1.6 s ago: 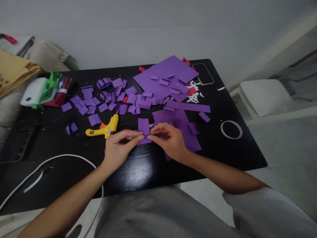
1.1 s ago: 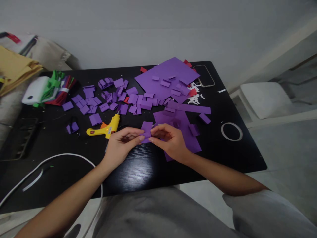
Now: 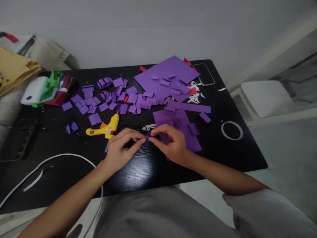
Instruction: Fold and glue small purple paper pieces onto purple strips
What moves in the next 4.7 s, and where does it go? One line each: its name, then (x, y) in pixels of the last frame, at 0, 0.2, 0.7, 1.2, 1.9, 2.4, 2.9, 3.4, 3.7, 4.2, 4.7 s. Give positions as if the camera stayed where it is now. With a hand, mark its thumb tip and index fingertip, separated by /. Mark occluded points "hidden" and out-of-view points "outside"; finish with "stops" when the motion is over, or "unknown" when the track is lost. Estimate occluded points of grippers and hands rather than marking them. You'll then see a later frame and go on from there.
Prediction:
folded purple paper strip: (147, 137) (147, 138) (148, 148) (149, 156) (147, 151) (145, 155) (143, 154) (145, 154) (144, 152) (143, 151) (143, 154)
left hand: (144, 140)/(145, 140) (144, 140)/(144, 141) (144, 140)/(141, 144) (146, 145)/(142, 148) (146, 141)/(145, 141) (146, 144)/(145, 143) (145, 142)/(143, 141) (144, 146)/(143, 140) (143, 145)/(141, 137) (146, 142)/(142, 143) (146, 144)/(143, 146)
right hand: (150, 138)/(151, 135) (149, 138)/(151, 135) (147, 144)/(145, 141) (144, 147)/(148, 148) (145, 142)/(147, 143) (146, 147)/(148, 146) (145, 146)/(148, 145) (147, 146)/(148, 146) (145, 145)/(149, 145) (144, 143)/(148, 142) (146, 146)/(148, 145)

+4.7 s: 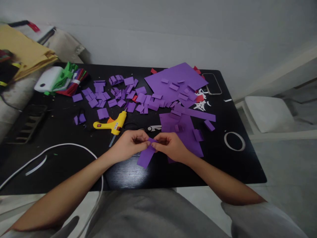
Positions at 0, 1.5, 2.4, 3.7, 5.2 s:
folded purple paper strip: (147, 153) (149, 150) (150, 134) (153, 137) (153, 147)
left hand: (151, 144)/(147, 145) (152, 138)/(151, 139) (148, 129)/(142, 134) (149, 134)/(144, 129) (152, 139)/(147, 135)
right hand: (150, 146)/(152, 145) (153, 142)/(150, 133) (152, 140)/(150, 139) (153, 138)/(152, 134) (153, 139)/(157, 134)

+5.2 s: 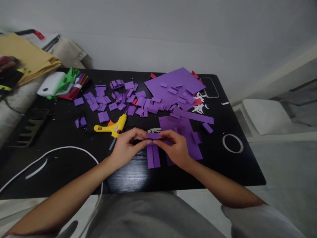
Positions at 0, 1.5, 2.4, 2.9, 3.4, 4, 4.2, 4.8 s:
folded purple paper strip: (153, 149) (150, 140) (152, 137) (153, 134) (152, 133) (152, 133) (153, 135) (150, 138)
left hand: (151, 142)/(147, 138) (148, 137)/(141, 135) (150, 139)/(151, 136) (149, 138)/(150, 135) (148, 137)/(145, 136) (149, 144)/(152, 146) (150, 146)/(154, 145) (146, 140)/(152, 134)
right hand: (153, 141)/(156, 137) (152, 144)/(152, 140) (151, 144)/(153, 135) (154, 140)/(159, 129) (154, 139)/(156, 133) (155, 139)/(156, 134) (156, 135)/(156, 134) (156, 136)/(156, 129)

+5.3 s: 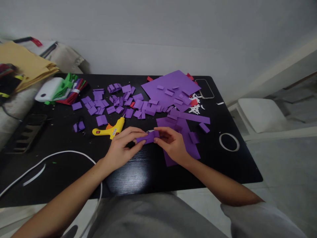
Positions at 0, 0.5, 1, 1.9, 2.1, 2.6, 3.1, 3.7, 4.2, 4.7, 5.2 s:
folded purple paper strip: (148, 138) (150, 138) (147, 147) (151, 158) (151, 160) (149, 158) (153, 159) (153, 162) (154, 157) stops
left hand: (144, 141)/(148, 136) (143, 141)/(145, 139) (138, 146)/(144, 138) (143, 157)/(148, 151) (143, 156)/(147, 152) (140, 154)/(144, 153) (144, 150)/(147, 149) stops
right hand: (153, 140)/(153, 130) (155, 139)/(153, 130) (154, 140)/(152, 133) (148, 152)/(145, 148) (148, 153)/(145, 148) (148, 152)/(145, 149) (149, 151)/(148, 148) (149, 152)/(149, 149) (150, 151)/(149, 146) stops

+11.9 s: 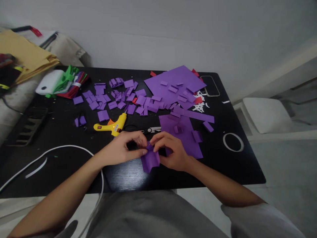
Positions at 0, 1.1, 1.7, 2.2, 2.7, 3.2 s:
folded purple paper strip: (150, 158) (146, 168) (145, 170) (142, 172) (145, 174) (147, 172)
left hand: (147, 150)/(146, 148) (144, 162)/(144, 159) (145, 160)/(146, 162) (142, 164)/(148, 167) (142, 163)/(146, 167) (142, 162)/(145, 166)
right hand: (152, 154)/(155, 153) (148, 166)/(149, 160) (149, 167)/(146, 164) (146, 177)/(148, 167) (147, 171)/(148, 167) (150, 168)/(148, 168)

